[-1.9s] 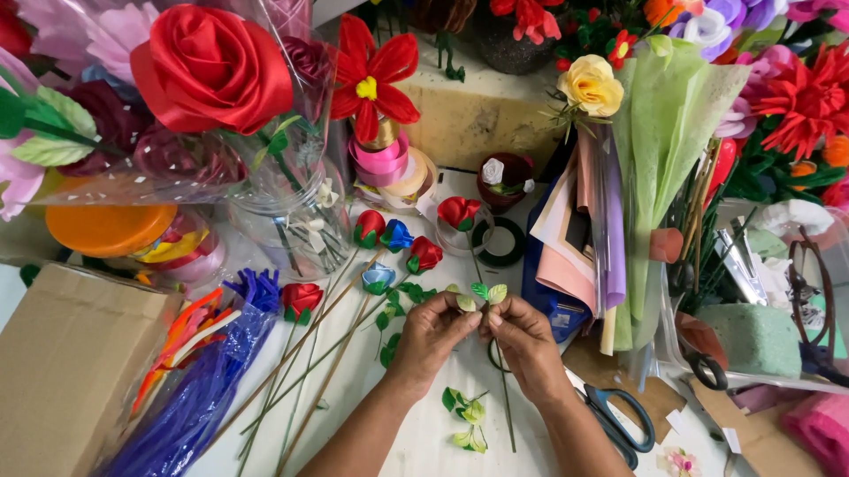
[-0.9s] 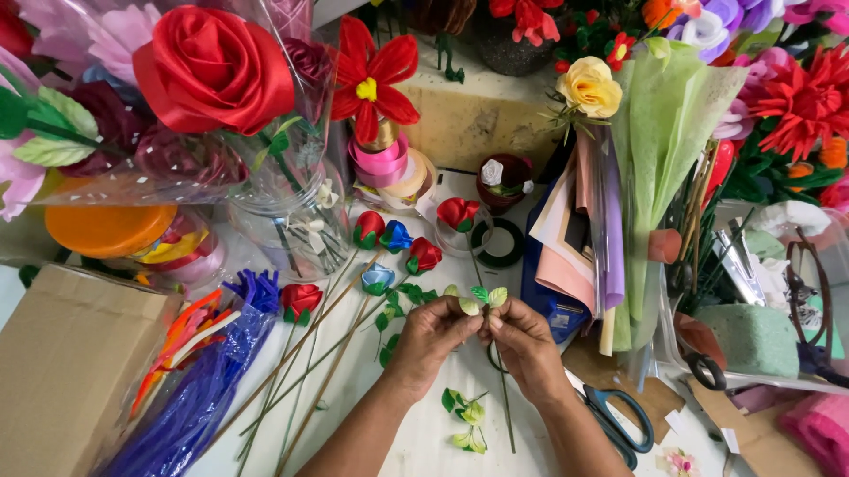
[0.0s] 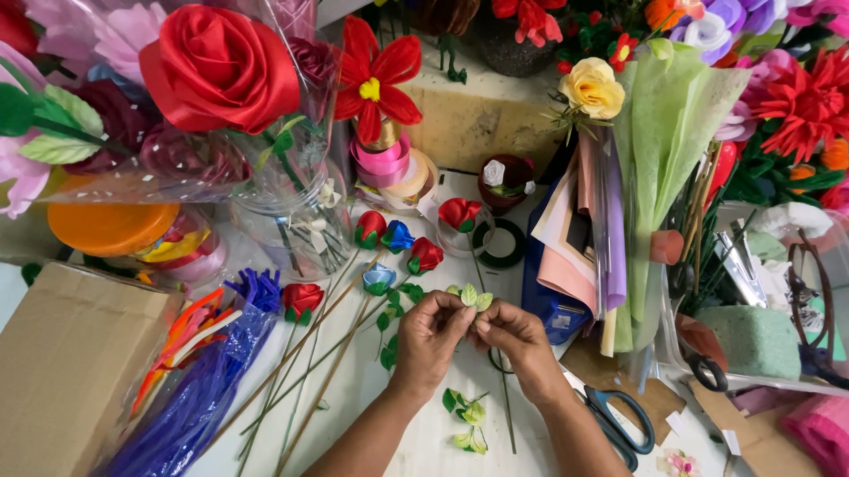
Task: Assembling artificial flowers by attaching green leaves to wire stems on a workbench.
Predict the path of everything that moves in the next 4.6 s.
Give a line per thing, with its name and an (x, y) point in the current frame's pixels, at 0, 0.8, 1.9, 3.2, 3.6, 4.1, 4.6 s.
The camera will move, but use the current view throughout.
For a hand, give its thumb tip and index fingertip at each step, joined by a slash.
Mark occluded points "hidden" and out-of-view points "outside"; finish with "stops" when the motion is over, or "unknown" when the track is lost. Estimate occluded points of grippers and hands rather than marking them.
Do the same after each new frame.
small sprig of green artificial leaves: (475, 299) (474, 300) (480, 313) (483, 335) (487, 337) (489, 334) (492, 327)
left hand: (472, 311)/(468, 312) (476, 313)/(475, 314) (478, 325)/(477, 336) (486, 349)/(478, 363) (483, 347)/(476, 360) (482, 345)/(490, 344) (486, 338)/(493, 339)
right hand: (478, 326)/(478, 334) (475, 323)/(484, 341) (492, 313)/(491, 314) (485, 330)/(476, 328) (499, 314)/(478, 319) (495, 316)/(492, 331) (500, 310)/(495, 322)

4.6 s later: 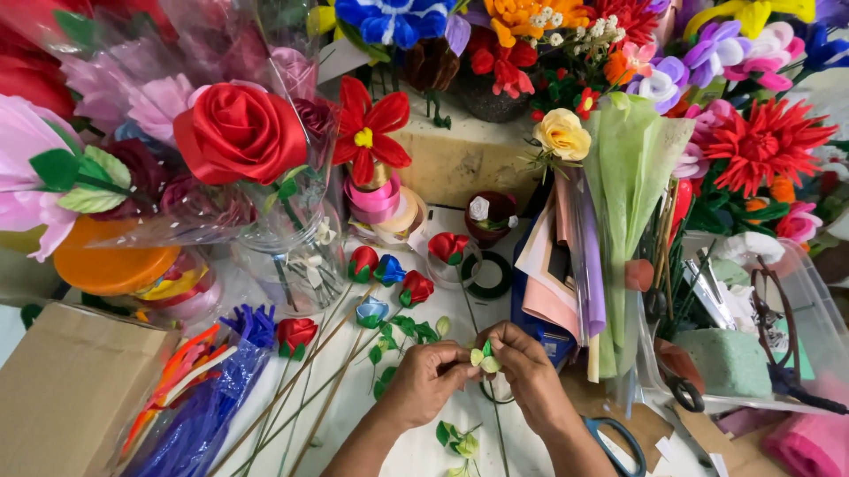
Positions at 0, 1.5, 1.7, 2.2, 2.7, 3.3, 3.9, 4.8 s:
small sprig of green artificial leaves: (484, 358) (459, 329) (459, 330) (463, 333) (449, 325) (445, 324) (446, 324) (436, 318)
left hand: (479, 369)/(486, 369) (464, 345)/(463, 338) (464, 343)/(462, 341) (461, 344)/(460, 337) (456, 339)/(449, 344) (457, 338)/(448, 348) (458, 338)/(448, 348) (447, 330)/(445, 333)
right hand: (491, 341)/(487, 352) (466, 354)/(461, 366) (466, 352)/(462, 367) (484, 342)/(467, 342) (466, 352)/(456, 356) (465, 354)/(459, 359) (471, 350)/(465, 359) (468, 355)/(455, 347)

